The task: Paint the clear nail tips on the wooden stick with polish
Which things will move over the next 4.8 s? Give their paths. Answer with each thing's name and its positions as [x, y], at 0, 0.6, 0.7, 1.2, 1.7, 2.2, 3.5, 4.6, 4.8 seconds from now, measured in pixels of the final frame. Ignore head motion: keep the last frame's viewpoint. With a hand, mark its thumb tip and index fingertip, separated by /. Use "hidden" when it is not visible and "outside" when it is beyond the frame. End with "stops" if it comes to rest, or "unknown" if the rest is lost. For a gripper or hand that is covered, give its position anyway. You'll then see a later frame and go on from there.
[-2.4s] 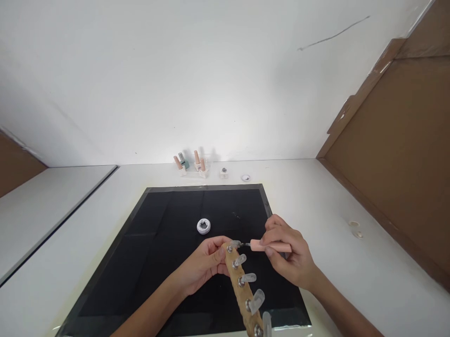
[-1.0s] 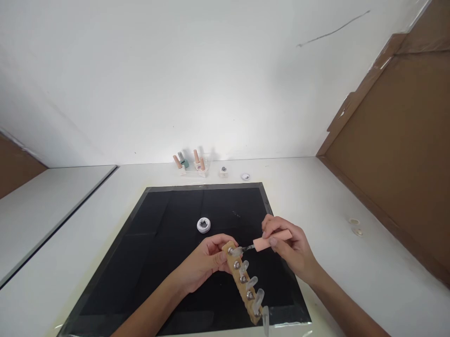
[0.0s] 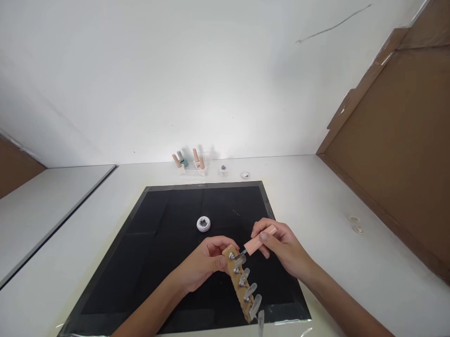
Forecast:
polish brush with peach handle: [257, 242] [261, 236] [263, 234] [265, 234] [266, 233] [262, 237] [263, 239] [259, 240] [263, 238]
left hand: [230, 261]/[238, 252] [228, 261]/[237, 252] [227, 260]/[237, 251] [226, 251]/[235, 248] [225, 245]/[234, 246] [224, 243]/[233, 245] [222, 239]/[230, 245] [227, 248]/[232, 250] [226, 248]/[233, 250]
right hand: [258, 232]/[253, 240] [261, 217]/[259, 235] [263, 217]/[259, 233] [266, 223]/[261, 233] [266, 226]/[261, 232] [264, 235]/[258, 237] [264, 238]/[258, 241] [261, 239]/[254, 239] [264, 231]/[259, 238]

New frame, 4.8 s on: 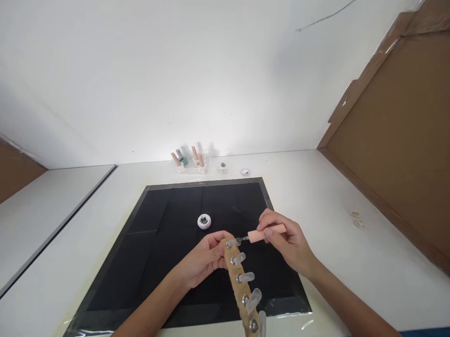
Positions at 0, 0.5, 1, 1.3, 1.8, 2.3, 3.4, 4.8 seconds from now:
wooden stick with clear nail tips: [240, 282] [238, 281] [238, 280] [236, 279] [239, 279] [236, 268] stops
left hand: [226, 245]/[233, 246] [226, 243]/[234, 245] [225, 243]/[234, 244] [223, 243]/[233, 243] [223, 246]/[233, 242] [219, 234]/[228, 235] [221, 241]/[230, 240] [221, 236]/[230, 238]
right hand: [263, 227]/[259, 234] [262, 233]/[256, 237] [260, 240]/[256, 242] [264, 236]/[261, 240] [271, 226]/[267, 233] [266, 230]/[262, 230] [263, 230]/[258, 230] [260, 230]/[255, 229]

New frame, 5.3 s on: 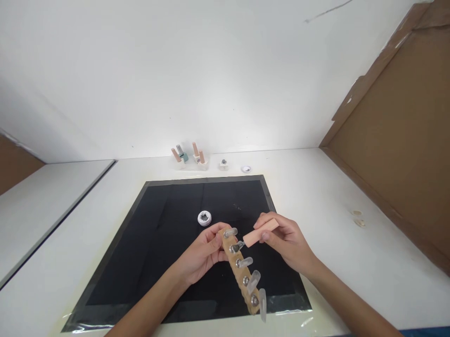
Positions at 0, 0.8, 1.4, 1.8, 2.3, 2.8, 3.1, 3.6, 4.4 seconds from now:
polish brush with peach handle: [258, 234] [258, 234] [257, 235] [257, 234] [259, 233] [262, 231] [268, 222] [262, 233] [259, 239]
right hand: [258, 232]/[254, 232] [257, 231]/[254, 233] [257, 232]/[255, 239] [260, 231]/[255, 233] [261, 228]/[256, 231] [262, 223]/[259, 226] [274, 220]/[266, 218] [265, 231]/[258, 222] [260, 239]/[261, 240]

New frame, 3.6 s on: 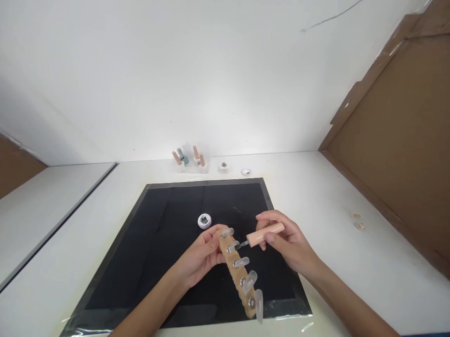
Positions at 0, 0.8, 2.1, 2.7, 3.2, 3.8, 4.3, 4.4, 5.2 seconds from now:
polish brush with peach handle: [262, 236] [259, 241] [262, 245] [263, 239] [267, 237] [261, 241] [261, 239] [261, 239] [266, 236]
right hand: [264, 234]/[257, 224] [259, 242]/[261, 243] [262, 243]/[264, 246] [262, 236]/[266, 240] [268, 236]/[268, 238] [260, 242]/[261, 244] [261, 241]/[261, 242] [261, 240]/[262, 243] [266, 234]/[267, 237]

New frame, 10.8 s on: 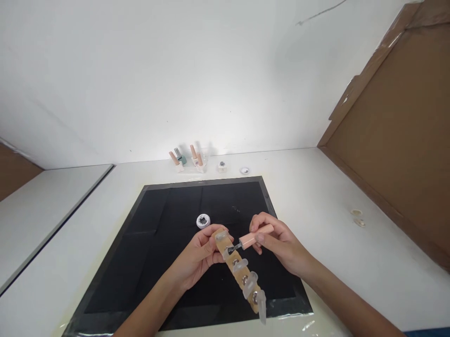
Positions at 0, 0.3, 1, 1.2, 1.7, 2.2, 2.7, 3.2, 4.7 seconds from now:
wooden stick with clear nail tips: [237, 269] [236, 269] [237, 266] [236, 266] [236, 266] [250, 259] stops
polish brush with peach handle: [252, 238] [256, 235] [258, 235] [259, 235] [262, 233] [261, 225] [260, 225] [255, 228] [251, 231]
left hand: [219, 240]/[227, 234] [216, 240]/[226, 235] [219, 239]/[227, 234] [220, 238]/[228, 234] [220, 235]/[227, 231] [231, 238]/[237, 233] [238, 243]/[236, 233] [219, 255]/[217, 248] [238, 253]/[241, 262]
right hand: [255, 233]/[254, 235] [258, 230]/[257, 232] [257, 231]/[259, 234] [257, 231]/[259, 234] [260, 226]/[262, 231] [261, 220]/[263, 223] [262, 221]/[262, 222] [256, 224]/[257, 225] [249, 228]/[252, 229]

